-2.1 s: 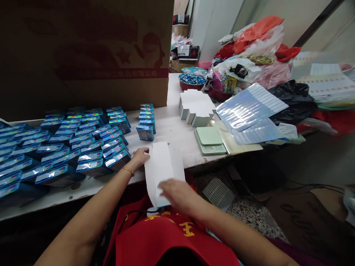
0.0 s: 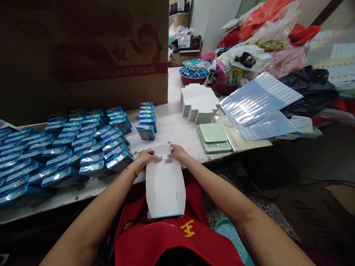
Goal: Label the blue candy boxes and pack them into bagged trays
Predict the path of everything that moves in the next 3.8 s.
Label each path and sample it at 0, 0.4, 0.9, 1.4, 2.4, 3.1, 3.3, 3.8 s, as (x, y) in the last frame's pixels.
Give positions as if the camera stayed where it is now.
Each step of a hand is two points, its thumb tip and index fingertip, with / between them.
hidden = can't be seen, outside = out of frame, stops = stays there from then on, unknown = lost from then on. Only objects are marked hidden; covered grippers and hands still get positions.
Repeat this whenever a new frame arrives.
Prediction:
blue and white cardboard tray: (165, 185) (165, 186) (164, 172) (165, 148) (164, 153) (163, 159) (165, 158) (164, 165)
left hand: (160, 157)/(157, 155) (158, 154)/(157, 158) (160, 167)/(160, 159) (162, 169)/(164, 158) (158, 167)/(157, 168) unknown
right hand: (167, 156)/(167, 148) (165, 159)/(164, 158) unknown

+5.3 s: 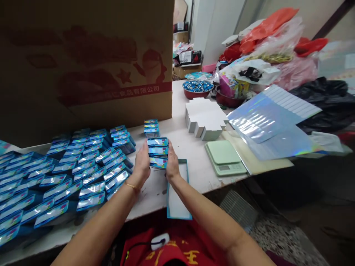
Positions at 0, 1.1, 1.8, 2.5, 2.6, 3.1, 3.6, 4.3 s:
blue and white cardboard tray: (179, 194) (184, 203) (183, 198) (179, 194) (180, 195) (182, 197) (183, 211) hidden
bunch of three blue candy boxes: (158, 153) (181, 171) (175, 169) (171, 167) stops
bunch of three blue candy boxes: (151, 128) (151, 128) (151, 128) (152, 132) (151, 133) (196, 150) (182, 203) (177, 195)
left hand: (148, 142)/(153, 139) (176, 197)/(170, 176) (175, 184)/(164, 163) (171, 184)/(161, 167) (171, 184)/(161, 167) (175, 190)/(161, 170) (175, 214)/(169, 193) (181, 225)/(170, 192)
right hand: (172, 148)/(168, 140) (182, 186)/(172, 167) (181, 160)/(176, 150) (149, 140)/(143, 122) (149, 140)/(144, 123) (198, 171)/(200, 128) (191, 226)/(180, 193) (175, 223)/(160, 191)

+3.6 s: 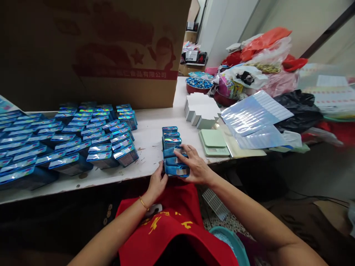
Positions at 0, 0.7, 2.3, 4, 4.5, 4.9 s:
clear plastic bag: hidden hidden (246, 141) (170, 141) (157, 128) (160, 76)
left hand: (168, 173)/(165, 159) (172, 181)/(166, 158) unknown
right hand: (181, 176)/(176, 151) (168, 176)/(159, 152) (245, 136)/(242, 140) (183, 152)/(183, 151) (174, 120)/(176, 120) (182, 92)/(181, 94)

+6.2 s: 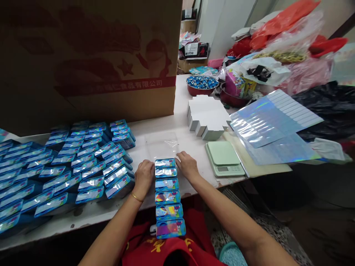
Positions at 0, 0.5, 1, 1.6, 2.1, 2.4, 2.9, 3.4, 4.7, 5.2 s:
blue and white cardboard tray: (168, 205) (168, 205) (168, 205) (168, 205) (170, 207) (171, 215) (169, 203) (168, 188) (176, 178) (163, 146)
bunch of three blue candy boxes: (166, 174) (166, 174) (166, 174) (166, 174) (171, 176) (174, 182) (172, 173) (173, 161) (185, 163) (174, 134)
bunch of three blue candy boxes: (169, 213) (169, 213) (169, 213) (169, 213) (170, 216) (171, 225) (169, 210) (168, 190) (163, 176) (151, 138)
clear plastic bag: (163, 146) (163, 145) (165, 152) (168, 169) (172, 170) (173, 177) (171, 185) (170, 173) (174, 168) (163, 135)
left hand: (153, 165)/(155, 166) (154, 161)/(155, 163) (152, 173)/(153, 174) (151, 200)/(150, 206) (156, 201)/(154, 206) (156, 219)/(154, 225) (153, 213)/(155, 216) (152, 200)/(153, 202) (148, 184)/(148, 185) (139, 131)/(138, 134)
right hand: (177, 158)/(176, 157) (177, 158)/(175, 157) (181, 170)/(179, 169) (187, 194)/(187, 201) (187, 201)/(184, 198) (188, 218)/(185, 214) (186, 219)/(182, 214) (169, 228)/(162, 220) (200, 155)/(202, 157) (184, 125)/(186, 127)

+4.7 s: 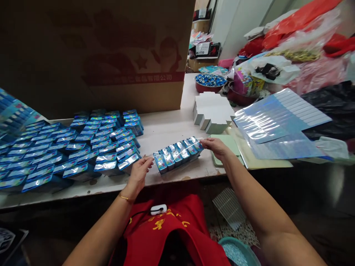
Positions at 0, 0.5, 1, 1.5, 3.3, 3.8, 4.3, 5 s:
blue and white cardboard tray: (179, 163) (169, 135) (165, 124) stops
bunch of three blue candy boxes: (188, 149) (179, 124) (174, 115) stops
bunch of three blue candy boxes: (167, 159) (159, 127) (156, 116) stops
clear plastic bag: (177, 154) (169, 125) (165, 115) stops
blue and white cardboard tray: hidden hidden (213, 101) (215, 100) (183, 165) (169, 156) (171, 156) (172, 152)
left hand: (154, 159)/(154, 163) (149, 117)/(148, 120) (147, 103)/(145, 104) (164, 139)/(164, 139) (171, 184)/(169, 185) (172, 176)/(169, 178) (177, 173)/(175, 174) (173, 177)/(173, 175)
right hand: (201, 141)/(203, 144) (189, 115)/(191, 117) (207, 123)/(206, 112) (219, 117)/(216, 117) unknown

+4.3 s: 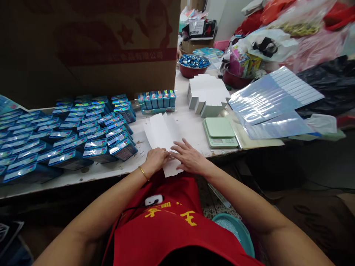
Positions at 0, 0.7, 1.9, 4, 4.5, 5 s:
blue and white cardboard tray: (164, 139) (165, 134) (163, 139) (163, 171) (163, 175) (168, 148)
left hand: (170, 156)/(168, 157) (167, 158)/(166, 158) (157, 145)/(161, 140) (158, 143)/(156, 144) (158, 148)/(157, 146) (163, 166)/(165, 154)
right hand: (177, 165)/(171, 156) (175, 159)/(166, 151) (166, 163)/(163, 159) (166, 142)/(169, 138) (162, 148)/(163, 146) unknown

